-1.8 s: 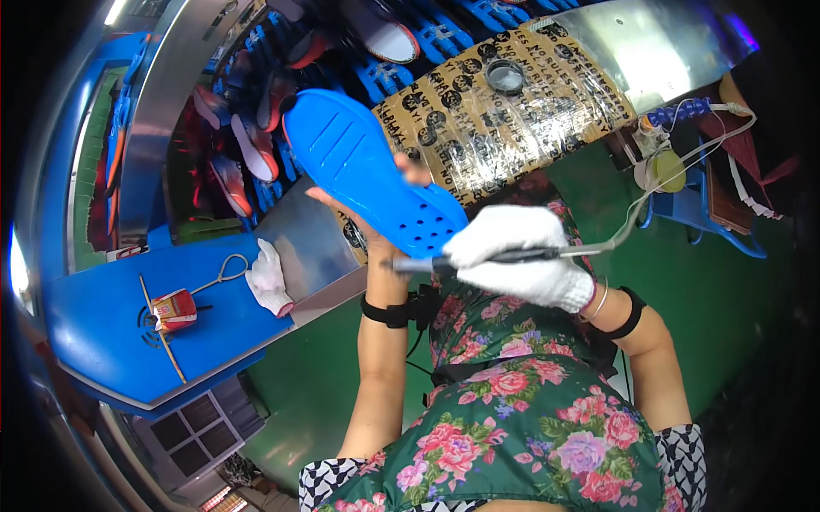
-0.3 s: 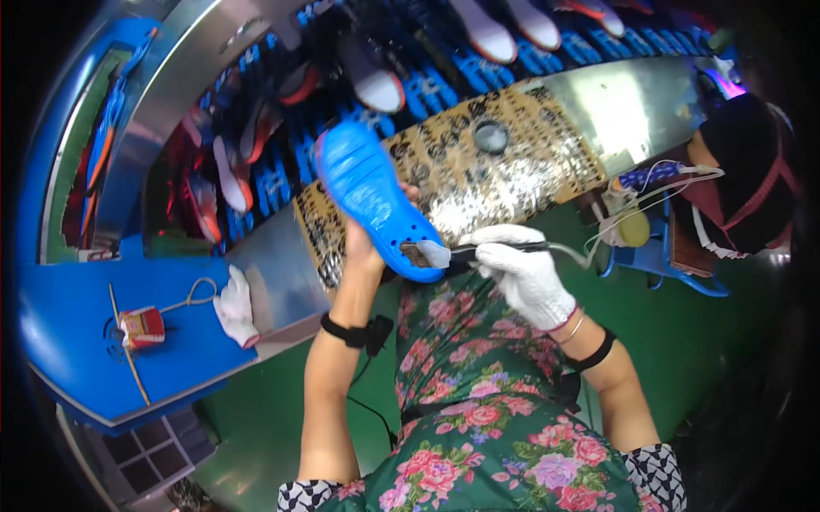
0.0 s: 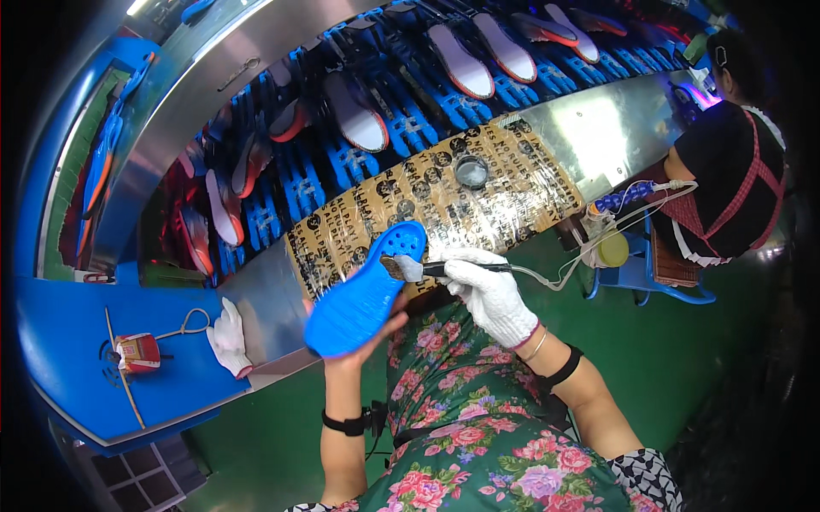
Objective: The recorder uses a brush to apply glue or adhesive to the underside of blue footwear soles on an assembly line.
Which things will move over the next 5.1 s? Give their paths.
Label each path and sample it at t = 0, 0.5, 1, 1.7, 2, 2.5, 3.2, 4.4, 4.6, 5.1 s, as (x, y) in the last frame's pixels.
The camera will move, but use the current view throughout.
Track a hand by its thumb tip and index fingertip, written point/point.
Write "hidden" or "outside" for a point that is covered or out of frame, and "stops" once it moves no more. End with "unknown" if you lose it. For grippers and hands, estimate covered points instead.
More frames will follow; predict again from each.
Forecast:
glue brush with black handle and feed tube: (446, 269) (441, 272) (414, 278) (423, 288) (424, 291) (416, 346) (437, 329) (426, 337) (417, 360) (429, 344)
blue shoe sole with orange edge: (366, 292) (408, 285) (416, 276) (386, 254) (369, 251) (354, 248) (358, 223) (409, 225) (396, 219) (382, 229)
left hand: (312, 293)/(357, 267) (370, 314)/(438, 278) (389, 306)/(430, 276) (361, 281)/(419, 241) (347, 278)/(407, 230) (320, 269)/(398, 220) (315, 265)/(389, 214) (340, 244)/(418, 233) (325, 243)/(411, 221) (332, 247)/(405, 227)
right hand: (453, 265)/(444, 252) (447, 284)/(445, 260) (423, 303)/(404, 290) (435, 309)/(424, 294) (434, 313)/(427, 303) (429, 351)/(419, 340) (437, 348)/(433, 339) (435, 363)/(427, 357) (429, 369)/(422, 358) (435, 351)/(428, 337)

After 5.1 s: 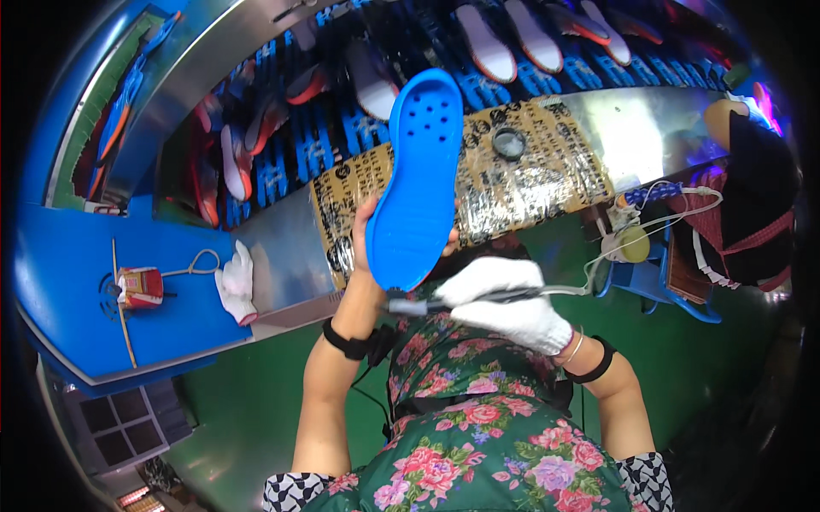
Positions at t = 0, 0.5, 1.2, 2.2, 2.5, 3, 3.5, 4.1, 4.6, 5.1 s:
glue brush with black handle and feed tube: (455, 301) (464, 250) (505, 233) (454, 243) (472, 223) (519, 207) (526, 201) (513, 185) (496, 189) (472, 203)
blue shoe sole with orange edge: (416, 183) (418, 205) (208, 173) (151, 62) (139, 74) stops
blue shoe sole with orange edge: hidden hidden outside outside outside outside hidden (225, 16) (412, 204) (441, 232)
left hand: (365, 191)/(441, 183) (379, 217)/(445, 207) (138, 253)/(227, 136) (153, 87)/(96, 108) (202, 25)/(157, 9) outside outside (234, 65)/(198, 50) (386, 227)/(424, 191) (361, 221)/(432, 184)
right hand: (459, 309)/(454, 293) (466, 272)/(454, 262) (511, 239)/(506, 220) (465, 237)/(458, 230) (478, 220)/(469, 211) (523, 206)/(516, 197) (532, 198)/(524, 189) (515, 183)/(508, 171) (500, 197)/(486, 174) (475, 223)/(476, 196)

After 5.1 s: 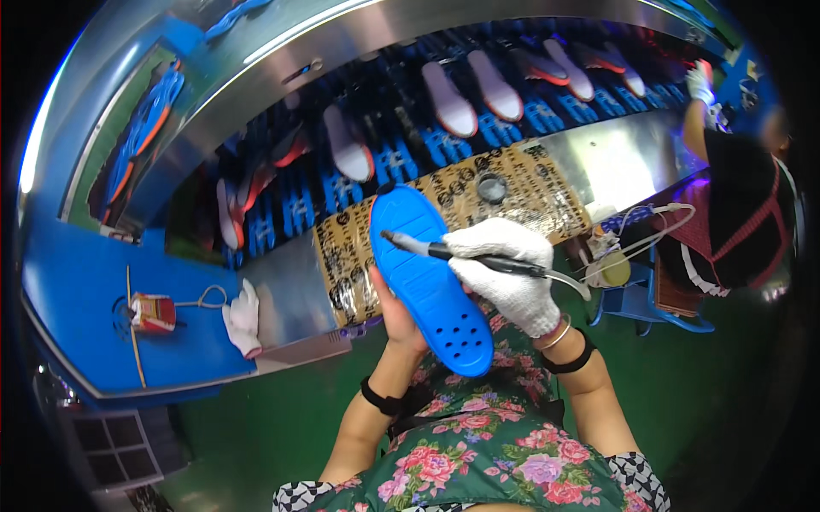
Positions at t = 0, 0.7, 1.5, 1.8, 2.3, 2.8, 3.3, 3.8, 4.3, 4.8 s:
glue brush with black handle and feed tube: (452, 253) (443, 252) (423, 309) (429, 304) (443, 328) (437, 332) (451, 347) (443, 343) (449, 353) (465, 284)
blue shoe sole with orange edge: (429, 279) (428, 285) (407, 273) (403, 274) (387, 271) (373, 261) (384, 257) (417, 265) (429, 271) (375, 287)
left hand: (361, 271)/(422, 238) (370, 287)/(421, 251) (360, 289)/(412, 251) (338, 279)/(416, 250) (324, 283)/(410, 260) (316, 278)/(390, 240) (313, 256)/(396, 232) (346, 233)/(439, 238) (388, 233)/(451, 262) (333, 290)/(362, 268)
right hand: (456, 270)/(456, 247) (451, 275)/(445, 260) (429, 330)/(417, 317) (438, 329)/(427, 318) (447, 342)/(440, 327) (441, 350)/(432, 339) (451, 360)/(450, 350) (450, 361)/(443, 352) (458, 363)/(453, 354) (475, 284)/(468, 272)

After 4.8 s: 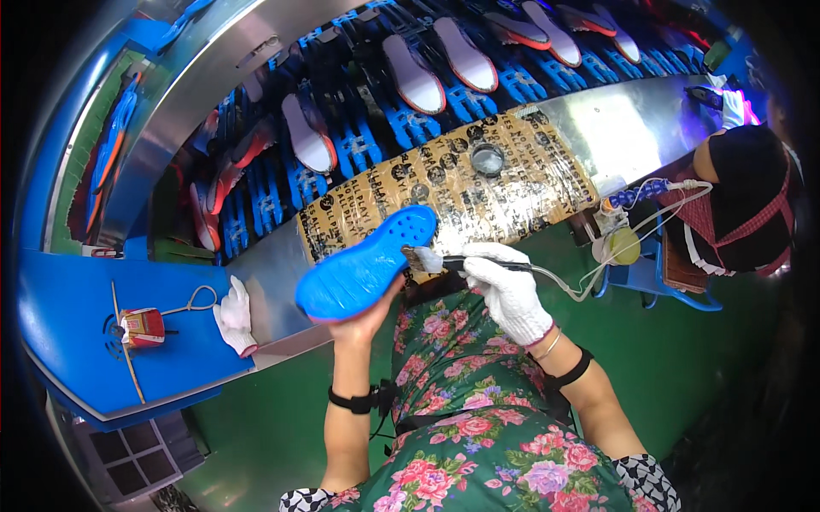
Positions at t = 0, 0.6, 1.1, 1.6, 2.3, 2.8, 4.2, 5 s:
glue brush with black handle and feed tube: (461, 262) (453, 259) (416, 279) (443, 258) (441, 270) (425, 338) (444, 320) (457, 281)
blue shoe sole with orange edge: (364, 269) (416, 265) (424, 261) (402, 250) (367, 236) (364, 227) (436, 213) (416, 214)
left hand: (320, 274)/(349, 248) (361, 287)/(456, 255) (378, 295)/(436, 264) (376, 273)/(428, 242) (332, 256)/(417, 206) (325, 246)/(410, 201) (361, 224)/(443, 214) (369, 228)/(434, 214)
right hand: (472, 263)/(464, 249) (460, 280)/(462, 260) (433, 310)/(410, 292) (450, 282)/(450, 260) (444, 288)/(443, 273) (436, 349)/(425, 338) (462, 341)/(448, 335) (467, 297)/(463, 280)

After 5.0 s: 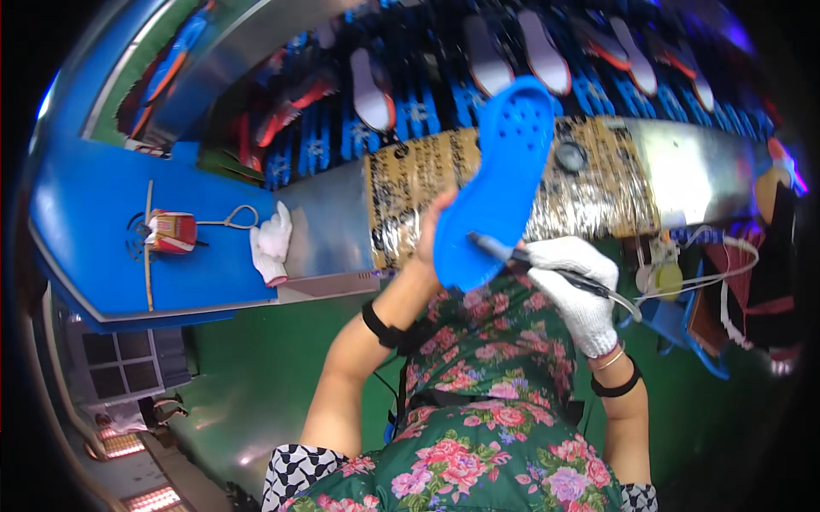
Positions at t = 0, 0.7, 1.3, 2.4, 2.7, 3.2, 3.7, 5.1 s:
glue brush with black handle and feed tube: (528, 260) (575, 209) (550, 207) (601, 201) (572, 197) (575, 190) (548, 191) (511, 223)
blue shoe sole with orange edge: (495, 186) (238, 82) (197, 28) stops
blue shoe sole with orange edge: hidden outside outside outside outside outside (491, 208) (475, 226)
left hand: (449, 184)/(513, 190) (142, 144)/(252, 40) outside outside outside (319, 58)/(279, 32) (472, 232)/(507, 204) (409, 224)/(462, 194)
right hand: (532, 279)/(534, 261) (582, 214)/(585, 196) (553, 208)/(550, 196) (604, 203)/(600, 191) (575, 198)/(571, 185) (578, 191)/(576, 178) (552, 207)/(550, 182) (514, 257)/(511, 231)

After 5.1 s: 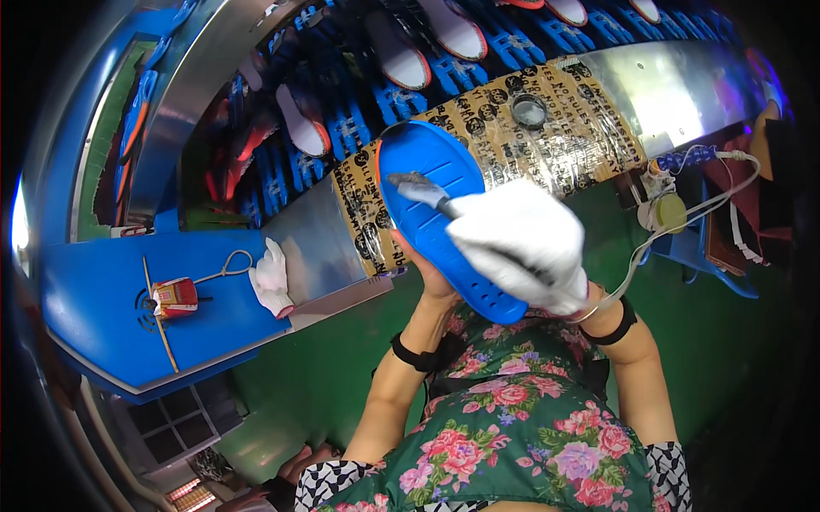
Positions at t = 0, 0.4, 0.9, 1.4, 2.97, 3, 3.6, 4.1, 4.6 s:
glue brush with black handle and feed tube: (461, 215) (456, 247) (467, 268) (461, 275) (481, 305) (479, 291) (505, 219) (495, 205) (469, 182)
blue shoe sole with orange edge: (446, 218) (436, 214) (416, 206) (402, 196) (467, 208) (469, 207) (396, 205) (448, 223) (463, 216)
left hand: (380, 234)/(430, 187) (378, 232)/(426, 197) (350, 228)/(444, 191) (345, 219)/(430, 180) (408, 162)/(477, 187) (412, 160)/(478, 187) (363, 220)/(398, 191) (405, 246)/(476, 208) (433, 243)/(484, 209)
right hand: (476, 248)/(461, 225) (469, 278)/(456, 265) (476, 284)/(468, 269) (468, 296)/(462, 287) (487, 315)/(478, 308) (489, 305)/(482, 299) (516, 220)/(510, 205) (503, 222)/(500, 196) (486, 224)/(459, 197)

